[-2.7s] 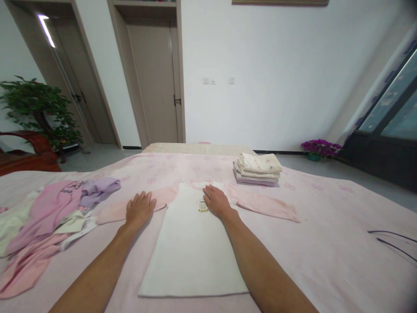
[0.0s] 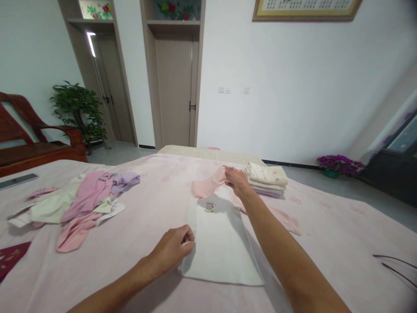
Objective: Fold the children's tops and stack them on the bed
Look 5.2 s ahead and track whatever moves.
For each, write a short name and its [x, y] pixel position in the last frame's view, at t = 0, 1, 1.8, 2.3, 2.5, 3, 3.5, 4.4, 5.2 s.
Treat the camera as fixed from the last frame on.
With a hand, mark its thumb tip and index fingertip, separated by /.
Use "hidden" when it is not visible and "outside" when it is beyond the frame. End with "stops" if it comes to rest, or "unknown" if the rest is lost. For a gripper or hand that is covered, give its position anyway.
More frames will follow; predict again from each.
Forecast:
white top with pink sleeves: [217, 233] [217, 221] [216, 222] [214, 223] [214, 224] [216, 226] stops
left hand: [190, 244]/[191, 245] [200, 191]/[199, 187] [197, 189]/[196, 188] [190, 192]/[190, 188] [186, 210]/[187, 210] [181, 272]/[186, 260] [178, 274]/[187, 272] [177, 271]/[181, 273] [182, 275]/[181, 281]
right hand: [225, 172]/[223, 170] [197, 241]/[196, 238] [192, 250]/[195, 248] [197, 244]/[201, 252] [196, 246]/[200, 252] [197, 254]/[193, 252] [202, 274]/[198, 274] [199, 269]/[197, 272] [206, 268]/[196, 267]

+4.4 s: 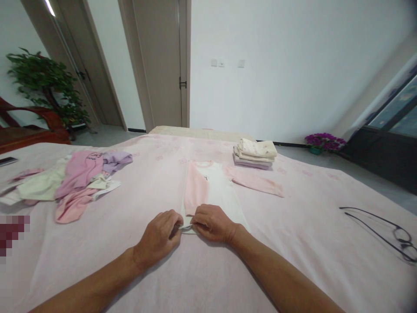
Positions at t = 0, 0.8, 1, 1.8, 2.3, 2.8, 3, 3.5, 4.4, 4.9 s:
left hand: [176, 229]/[180, 229] [180, 231]/[180, 236] [182, 231]/[183, 234] [187, 230]/[185, 235] [191, 186]/[193, 179] [202, 176]/[194, 168] [201, 177]/[195, 168] [212, 200]/[212, 188] [200, 171]/[207, 172] [197, 175]/[198, 169]
right hand: [195, 226]/[194, 228] [202, 225]/[193, 224] [198, 216]/[194, 214] [196, 215]/[195, 217] [191, 221]/[189, 215] [191, 222]/[189, 218] [191, 221]/[189, 218] [248, 176]/[244, 170] [215, 164]/[214, 168] [236, 204]/[234, 194]

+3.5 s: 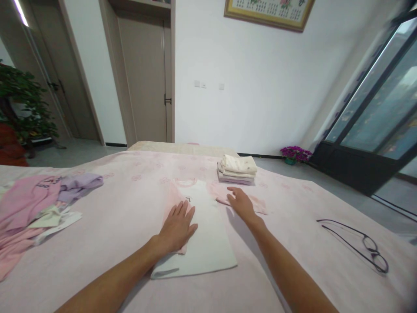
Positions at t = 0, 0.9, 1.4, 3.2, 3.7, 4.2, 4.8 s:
white top with pink sleeves: [197, 222] [195, 223] [193, 226] [188, 216] [188, 219] stops
left hand: [195, 225]/[194, 210] [179, 194]/[188, 193] [177, 197]/[179, 190] [205, 238]/[214, 239] [201, 252]/[208, 247] [199, 259]/[202, 258] [202, 251]/[204, 247]
right hand: [230, 195]/[227, 188] [196, 185]/[195, 189] [220, 228]/[218, 215] unknown

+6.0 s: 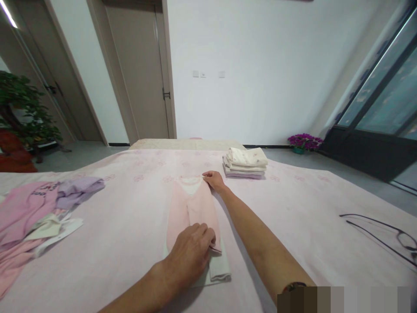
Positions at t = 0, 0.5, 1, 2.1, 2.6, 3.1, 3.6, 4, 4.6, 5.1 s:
white top with pink sleeves: [194, 218] [197, 224] [195, 223] [196, 222] [196, 218] [196, 223] [196, 223] [196, 224] [195, 229] [195, 229]
left hand: [203, 249]/[212, 247] [199, 213]/[200, 212] [188, 209]/[191, 206] [209, 230]/[206, 225] [205, 242]/[212, 241] [208, 222]/[208, 211] [208, 231]/[210, 210] [213, 244]/[220, 223] [199, 224]/[202, 211] [192, 242]/[198, 222]
right hand: [205, 179]/[204, 176] [207, 180]/[206, 176] [206, 181]/[204, 175] [207, 181]/[205, 176] [207, 180]/[205, 176] [212, 176]/[211, 172] [207, 183]/[206, 175] [207, 180]/[206, 176] [199, 204]/[200, 191] [208, 246]/[201, 222]

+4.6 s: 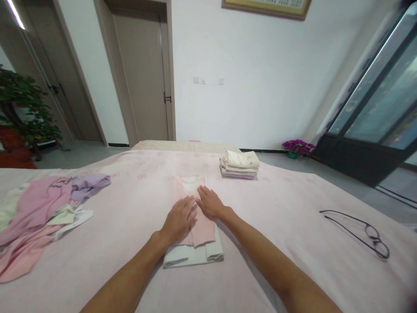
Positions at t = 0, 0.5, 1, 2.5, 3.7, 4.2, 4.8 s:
white top with pink sleeves: [194, 219] [194, 219] [194, 219] [192, 217] [191, 206] stops
left hand: [197, 215]/[200, 205] [191, 230]/[196, 214] [188, 247]/[197, 228] [166, 239]/[176, 234] [172, 205]/[170, 210] [169, 207]/[174, 205] [167, 227]/[175, 210]
right hand: [198, 199]/[198, 188] [204, 233]/[199, 214] [204, 243]/[198, 222] [214, 235]/[206, 230] unknown

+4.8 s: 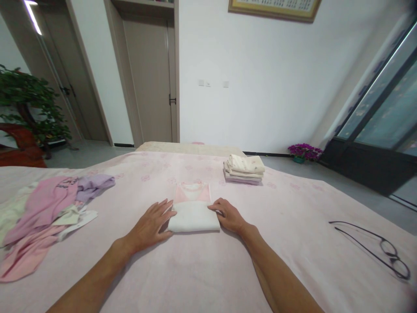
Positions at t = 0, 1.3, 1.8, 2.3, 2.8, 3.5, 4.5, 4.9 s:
white top with pink sleeves: [194, 210] [189, 207] [188, 201] [187, 199] [188, 200] [189, 204] [189, 204] [232, 164]
left hand: [169, 233]/[177, 215] [168, 217]/[172, 214] [171, 204]/[171, 202] [172, 197]/[167, 194] [173, 196]/[170, 196] [164, 204]/[173, 203] [176, 208]/[179, 201] [168, 201]/[171, 195]
right hand: [217, 215]/[208, 209] [213, 208]/[208, 206] [209, 198]/[208, 203] [207, 196]/[209, 193] [205, 197]/[206, 192] [215, 201]/[207, 198] [194, 210]/[186, 204] [234, 162]/[233, 161]

